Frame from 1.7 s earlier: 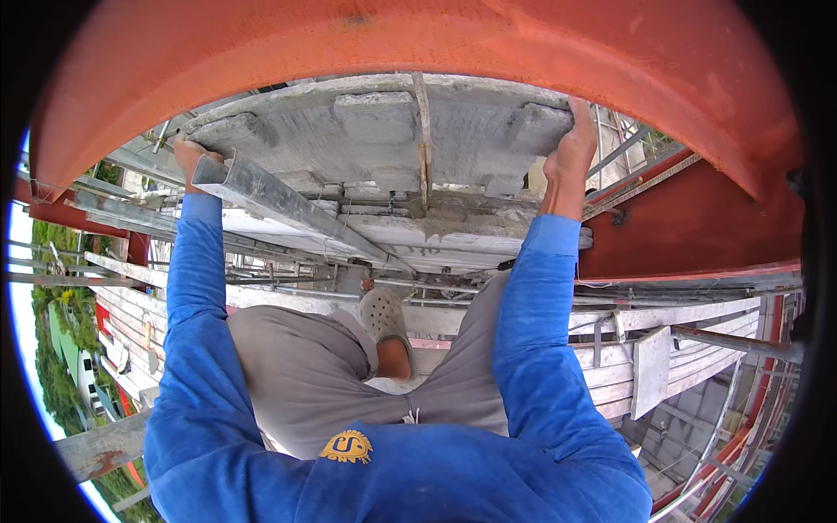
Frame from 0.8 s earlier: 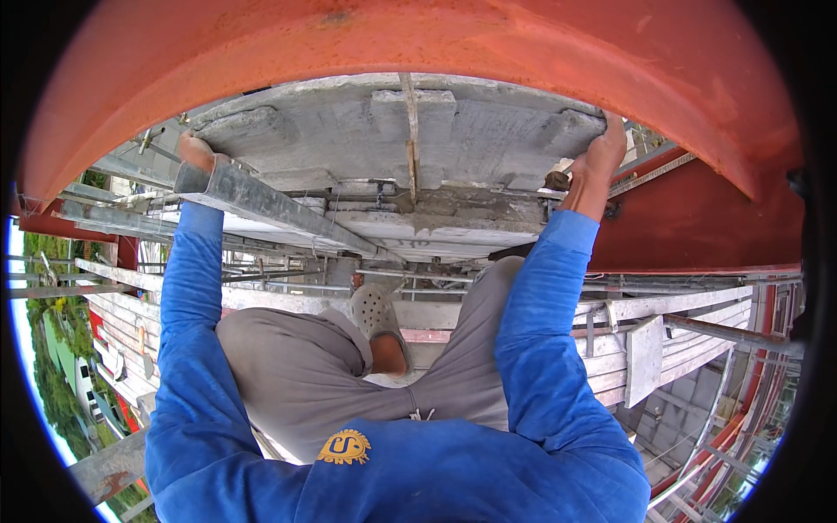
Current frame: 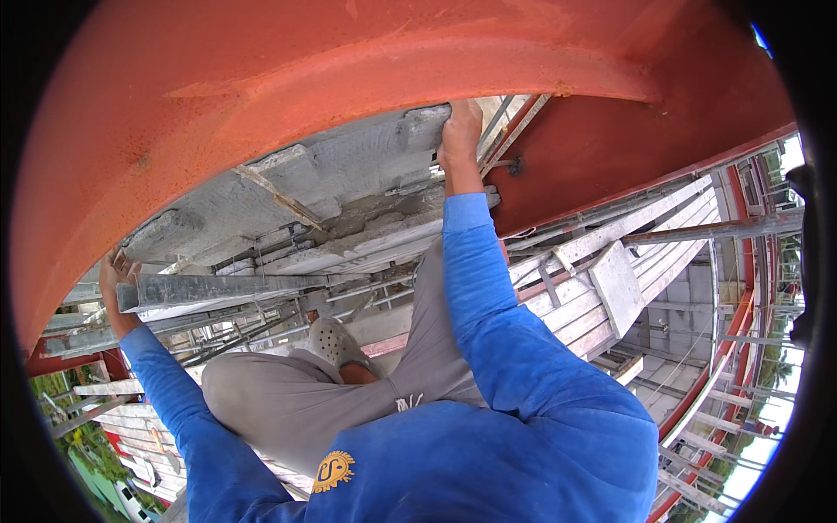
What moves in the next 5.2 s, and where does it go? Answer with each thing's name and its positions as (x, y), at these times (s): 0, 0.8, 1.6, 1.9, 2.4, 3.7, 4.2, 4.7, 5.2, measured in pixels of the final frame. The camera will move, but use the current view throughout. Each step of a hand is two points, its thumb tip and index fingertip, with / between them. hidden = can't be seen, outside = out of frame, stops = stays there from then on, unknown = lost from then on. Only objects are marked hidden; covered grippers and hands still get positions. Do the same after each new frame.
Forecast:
grey concrete panel: (288, 190) (277, 203) (273, 196) (273, 184) (271, 200) (273, 190) (271, 202) (276, 192) (269, 193)
left hand: (105, 250)/(115, 244) (395, 125)/(376, 93) (387, 130)/(366, 99) (389, 118)/(371, 94) (387, 128)/(364, 107) (383, 118)/(363, 93) (380, 124)/(359, 96) (388, 121)/(369, 91) (392, 122)/(373, 89)
right hand: (449, 91)/(437, 90) (453, 163)/(456, 162) (386, 186)/(381, 193) (384, 176)/(379, 184) (389, 177)/(380, 185) (414, 163)/(407, 173) (433, 172)/(436, 183) (483, 152)/(497, 152) (447, 95)/(451, 84)

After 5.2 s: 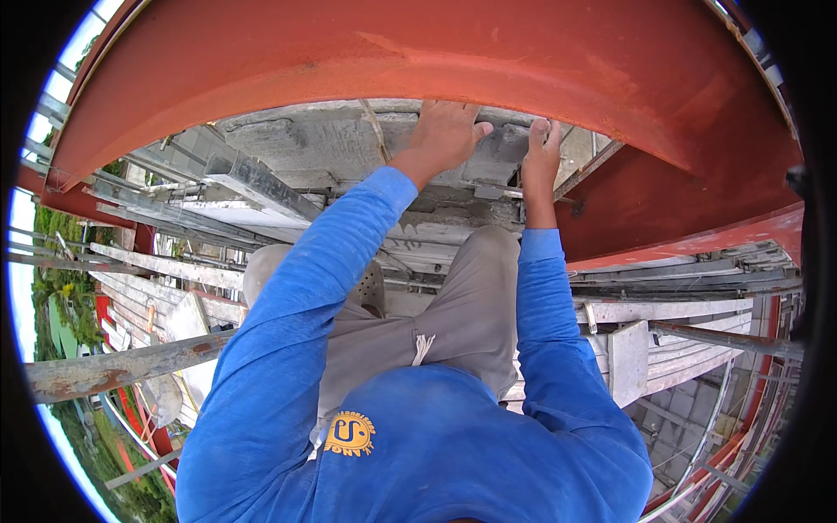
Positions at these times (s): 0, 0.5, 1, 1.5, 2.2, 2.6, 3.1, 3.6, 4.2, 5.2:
grey concrete panel: (373, 144) (383, 150) (390, 149) (390, 147) (429, 148) (431, 149) (432, 148) (425, 152) (423, 154) (444, 152)
left hand: (489, 128)/(483, 97) (280, 121)/(293, 147) (262, 111)/(270, 128) (263, 112)/(273, 121) (301, 107)/(310, 116) (303, 109)/(311, 121) (297, 106)/(307, 120) (296, 107)/(309, 119) (300, 100)/(313, 108) (322, 110)/(326, 128)
right hand: (538, 123)/(544, 117) (542, 114)/(543, 109) (546, 144)/(519, 172) (522, 124)/(526, 134) (570, 124)/(571, 133) (571, 130)/(563, 145) (523, 136)/(522, 149) (437, 134)/(466, 108) (464, 144)/(473, 122) (480, 144)/(492, 104)

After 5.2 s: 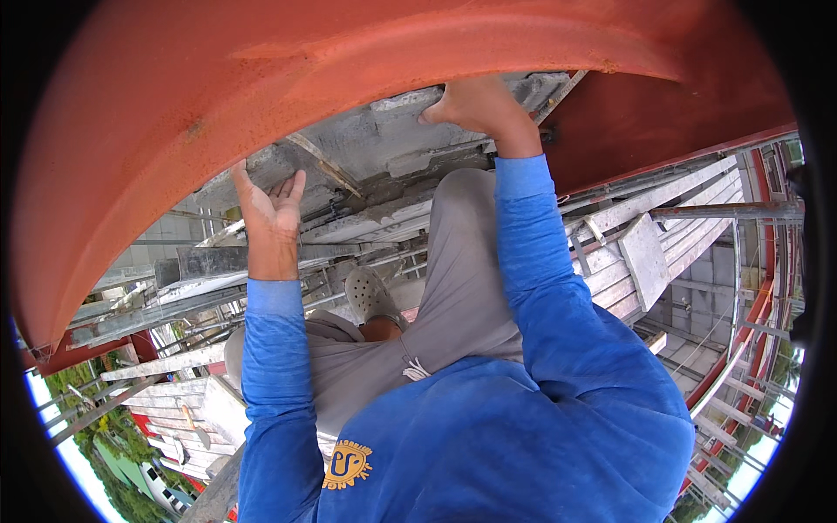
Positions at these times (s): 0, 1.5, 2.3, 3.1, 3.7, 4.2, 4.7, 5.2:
grey concrete panel: (386, 137) (385, 123) (397, 128) (397, 130) (399, 133) (402, 132) (381, 149) (382, 142)
thin wooden stick: (560, 95) (534, 84) (533, 101) (538, 106) stops
left hand: (234, 158)/(250, 170) (224, 156)/(241, 162) (237, 156)/(252, 169) (192, 178)/(206, 184) (197, 179)/(213, 183) (204, 180)/(217, 183) (196, 182)/(211, 181) (195, 178)/(211, 179)
right hand: (423, 112)/(417, 63) (544, 83)/(528, 80) (545, 94)/(531, 85) (407, 174)/(402, 175) (398, 167)/(398, 162) (396, 171)/(395, 165) (413, 76)/(410, 64) (384, 59)/(397, 67)

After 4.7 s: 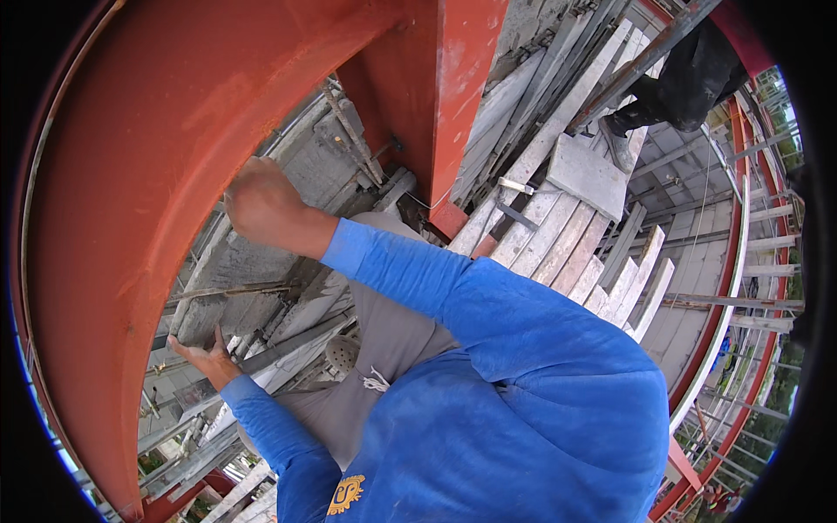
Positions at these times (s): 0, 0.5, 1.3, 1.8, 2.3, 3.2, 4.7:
grey concrete panel: (268, 248) (274, 238) (267, 240) (282, 223) (261, 237) (280, 242) (250, 247)
left hand: (168, 335)/(181, 326) (166, 332)/(180, 325) (167, 354)/(172, 341) (175, 346)/(176, 331) (173, 345)/(172, 333) (188, 351)/(181, 333) (216, 318)/(224, 320)
right hand: (235, 200)/(232, 190) (222, 190)/(239, 186) (356, 129)/(365, 143) (369, 123)/(364, 134) (427, 225)/(427, 230) (251, 224)/(246, 213) (212, 196)/(239, 178)

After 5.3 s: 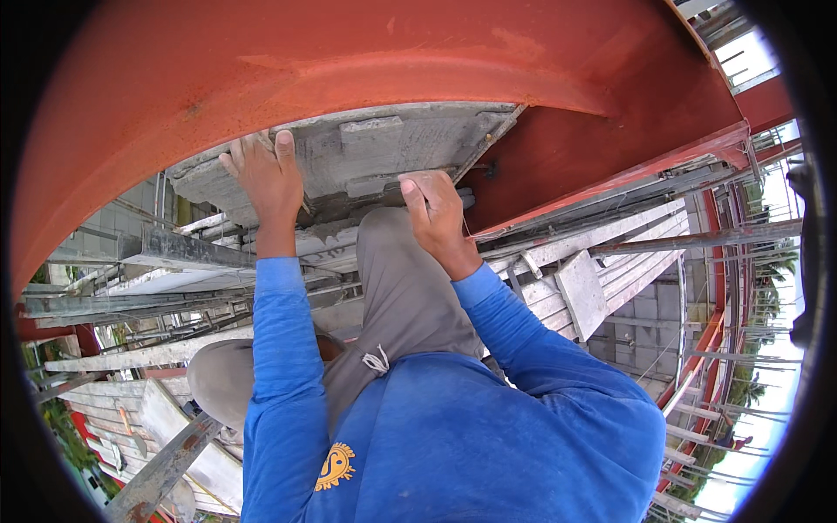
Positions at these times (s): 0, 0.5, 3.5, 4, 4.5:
grey concrete panel: (360, 154) (338, 146) stops
left hand: (283, 133)/(261, 115) (282, 149)/(261, 135) unknown
right hand: (414, 181)/(411, 177) (653, 164)/(666, 163) unknown

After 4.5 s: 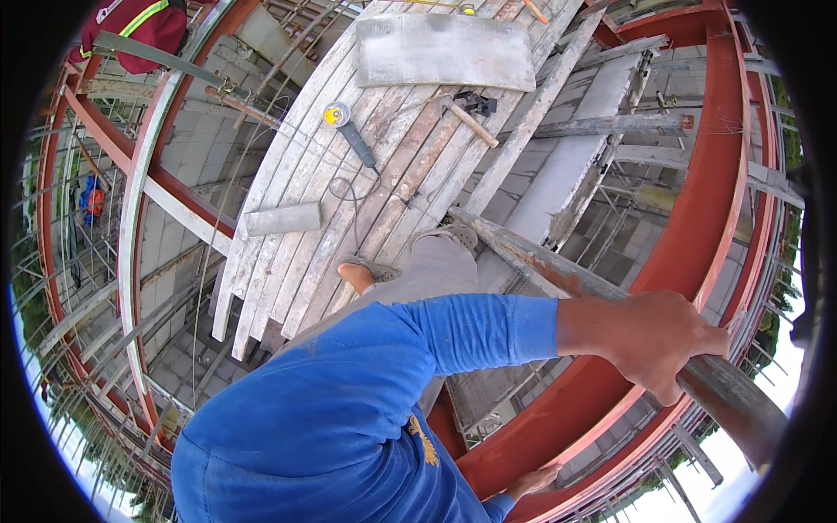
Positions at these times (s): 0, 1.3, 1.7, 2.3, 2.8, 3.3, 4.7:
black metal bracket: (403, 201) (403, 201) (403, 201) (413, 200) (411, 213) (415, 215) hidden
bunch of black metal brackets: (476, 103) (476, 103) (476, 103) (470, 100) (483, 108) (487, 113) outside
left hand: (662, 392)/(699, 362) (713, 343)/(671, 362) (438, 79)/(434, 84) (413, 214)/(413, 200) (411, 216)/(406, 212) (415, 209)/(410, 213) (417, 93)/(415, 99)
right hand: (557, 469)/(556, 466) (475, 210)/(477, 216) (562, 191)/(553, 198) (476, 108)/(475, 100) (484, 113)/(486, 110) (487, 112)/(492, 110) outside

